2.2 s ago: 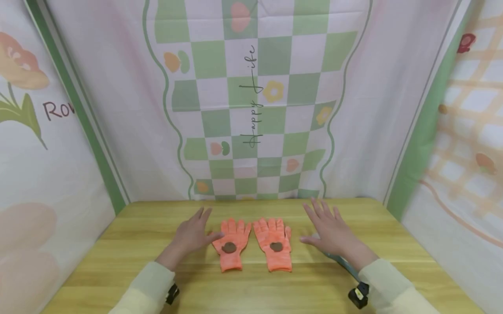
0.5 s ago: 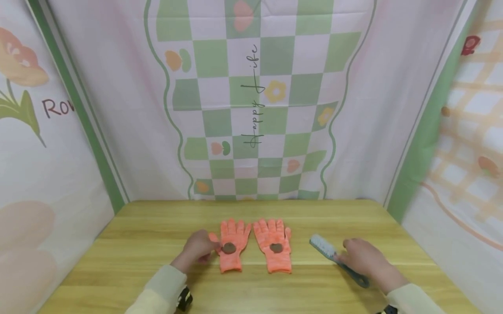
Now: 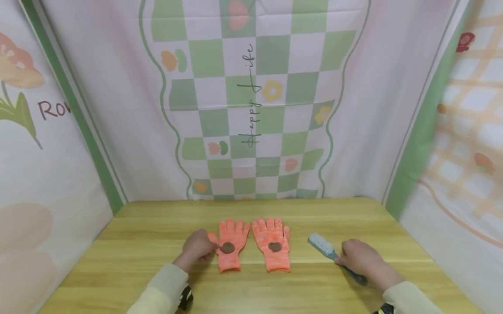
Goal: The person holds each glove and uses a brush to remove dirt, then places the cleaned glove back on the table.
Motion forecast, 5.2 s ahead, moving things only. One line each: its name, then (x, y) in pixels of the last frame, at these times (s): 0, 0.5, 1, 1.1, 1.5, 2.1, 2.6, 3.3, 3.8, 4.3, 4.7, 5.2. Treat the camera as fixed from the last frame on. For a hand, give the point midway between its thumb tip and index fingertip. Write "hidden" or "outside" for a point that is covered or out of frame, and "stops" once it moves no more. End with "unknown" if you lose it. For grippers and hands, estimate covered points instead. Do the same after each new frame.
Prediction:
orange knit glove with brown stain: (229, 244) (228, 244) (229, 244) (228, 244) (228, 244) (233, 244) (233, 243) (237, 244) (237, 244) (240, 246) stops
gray-blue scrub brush: (336, 257) (336, 257) (336, 257) (336, 257) (336, 257) (338, 259) (336, 253) (333, 244) (308, 234) (278, 239) (269, 243) (266, 245)
left hand: (225, 249) (223, 248) (226, 242) (226, 241) (228, 242) (232, 238) (233, 236) (237, 236) (237, 237) (241, 239) stops

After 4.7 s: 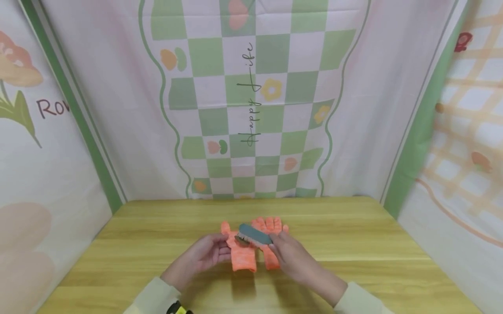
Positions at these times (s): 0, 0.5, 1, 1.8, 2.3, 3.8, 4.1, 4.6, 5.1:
orange knit glove with brown stain: (242, 246) (242, 247) (238, 248) (231, 245) (237, 247) (236, 247) (234, 246) (238, 246) (239, 247)

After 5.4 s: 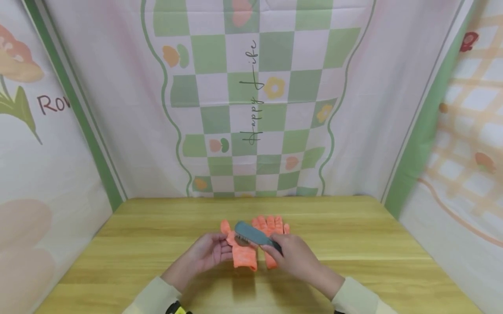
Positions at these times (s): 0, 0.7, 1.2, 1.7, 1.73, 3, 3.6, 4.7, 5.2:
gray-blue scrub brush: (265, 240) (269, 243) (271, 243) (273, 242) (273, 242) (280, 246) (275, 239) (272, 243) (284, 241)
right hand: (277, 249) (282, 252) (285, 252) (287, 252) (287, 252) (292, 255) (287, 249) (287, 254) (297, 252)

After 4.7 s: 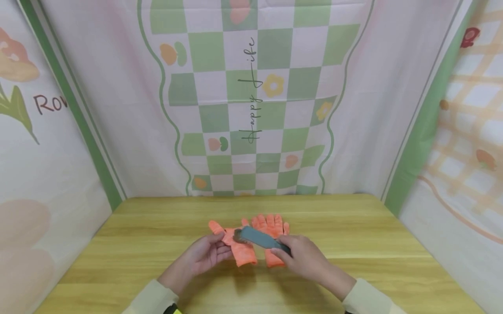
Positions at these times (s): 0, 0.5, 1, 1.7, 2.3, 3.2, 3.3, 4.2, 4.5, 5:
gray-blue scrub brush: (272, 242) (284, 240) (276, 237) (271, 244) (277, 244) (266, 242) (266, 242) (279, 243) (281, 237) (267, 243)
right hand: (286, 253) (297, 251) (287, 247) (285, 254) (290, 253) (280, 252) (280, 252) (291, 251) (293, 247) (282, 253)

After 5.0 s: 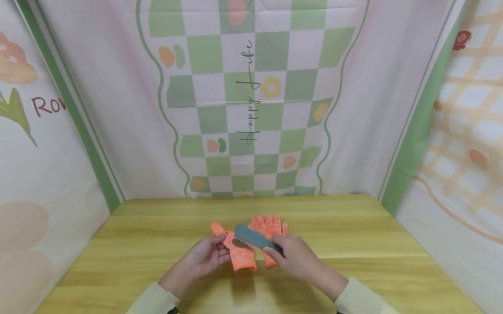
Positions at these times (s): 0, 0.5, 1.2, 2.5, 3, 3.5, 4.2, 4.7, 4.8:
gray-blue scrub brush: (266, 242) (268, 244) (277, 244) (276, 245) (272, 238) (264, 244) (271, 246) (279, 245) (278, 242)
right hand: (280, 252) (281, 253) (290, 252) (288, 255) (285, 249) (278, 253) (281, 255) (292, 255) (292, 253)

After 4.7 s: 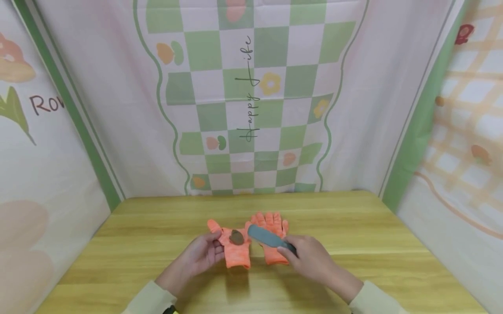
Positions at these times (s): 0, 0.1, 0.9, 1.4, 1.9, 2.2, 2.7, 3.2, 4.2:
gray-blue scrub brush: (279, 242) (279, 240) (264, 241) (268, 242) (277, 244) (278, 237) (266, 241) (268, 243) (279, 240)
right hand: (292, 252) (292, 250) (278, 251) (282, 252) (290, 253) (291, 246) (281, 251) (281, 252) (291, 250)

